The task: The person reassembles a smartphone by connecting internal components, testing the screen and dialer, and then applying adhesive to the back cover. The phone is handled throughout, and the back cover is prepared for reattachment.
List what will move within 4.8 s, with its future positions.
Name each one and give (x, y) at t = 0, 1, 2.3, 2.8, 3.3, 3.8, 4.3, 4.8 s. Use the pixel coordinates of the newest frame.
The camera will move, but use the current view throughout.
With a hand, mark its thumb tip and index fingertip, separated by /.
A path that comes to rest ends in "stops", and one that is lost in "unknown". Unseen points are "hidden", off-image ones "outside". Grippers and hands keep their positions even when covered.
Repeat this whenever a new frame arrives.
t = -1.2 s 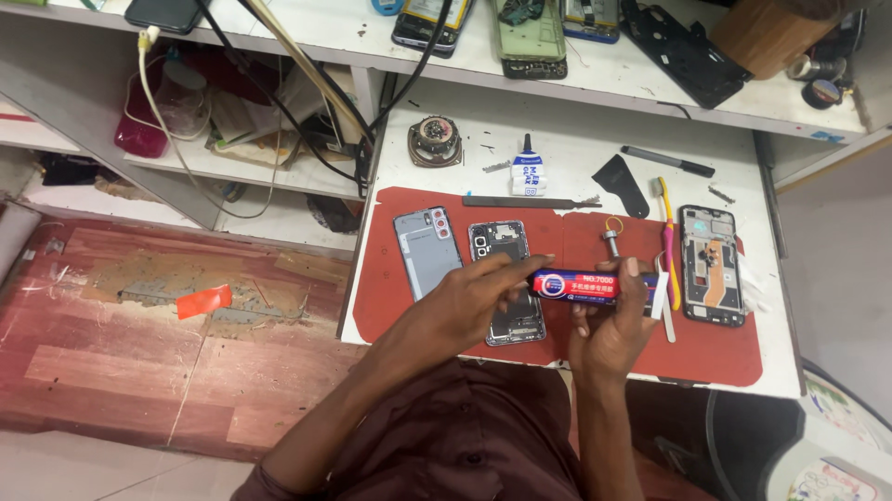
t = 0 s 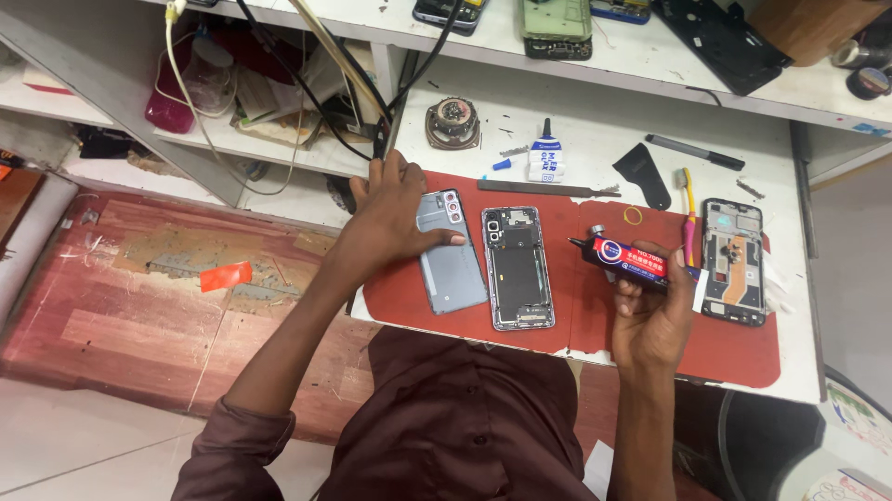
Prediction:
red and blue adhesive tube: (641, 263) (678, 275) (581, 310) stops
grey-blue phone back cover: (450, 253) (507, 284) (520, 285) (525, 286) (526, 286) (526, 288) (522, 290) (519, 288)
left hand: (461, 246)/(418, 188) (464, 212)/(529, 203) (464, 222)/(548, 199) (471, 224)/(553, 201) (470, 225)/(553, 202) (470, 228)/(551, 211) (467, 230)/(548, 210) (463, 231)/(543, 206)
right hand: (686, 258)/(645, 249) (702, 282)/(676, 250) (601, 318)/(580, 266) (602, 320)/(581, 272) stops

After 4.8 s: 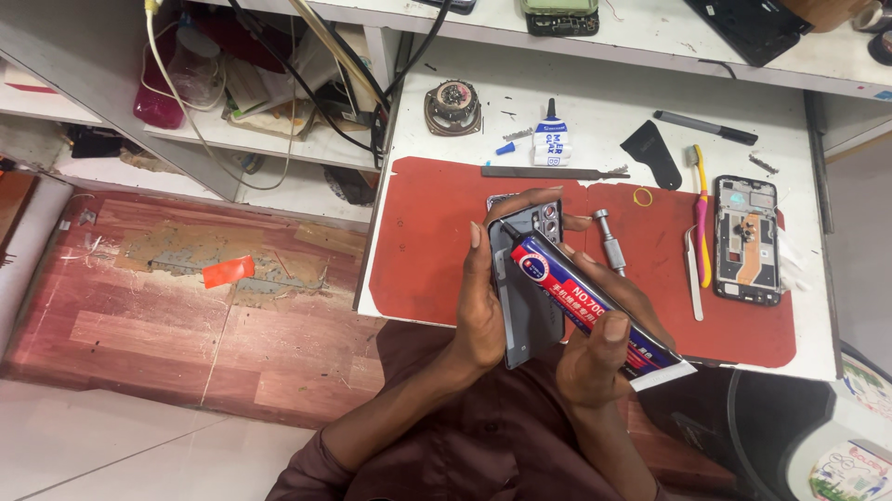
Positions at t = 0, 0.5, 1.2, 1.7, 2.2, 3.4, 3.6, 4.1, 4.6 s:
red and blue adhesive tube: (595, 306) (600, 302) (604, 305) (607, 304) (610, 302) (617, 297) (611, 301) (623, 295) (617, 296)
left hand: (466, 226)/(550, 195) (463, 225)/(549, 194) (460, 228)/(546, 198) (462, 226)/(548, 189) (471, 226)/(553, 192) (456, 231)/(545, 189) (459, 237)/(537, 197) (461, 245)/(524, 205) (458, 244)/(522, 200)
right hand: (618, 312)/(595, 265) (625, 312)/(598, 262) (632, 308)/(599, 260) (637, 312)/(605, 261) (642, 309)/(606, 262) (645, 307)/(616, 259) (640, 309)/(610, 260) (651, 301)/(624, 254) (648, 304)/(616, 256)

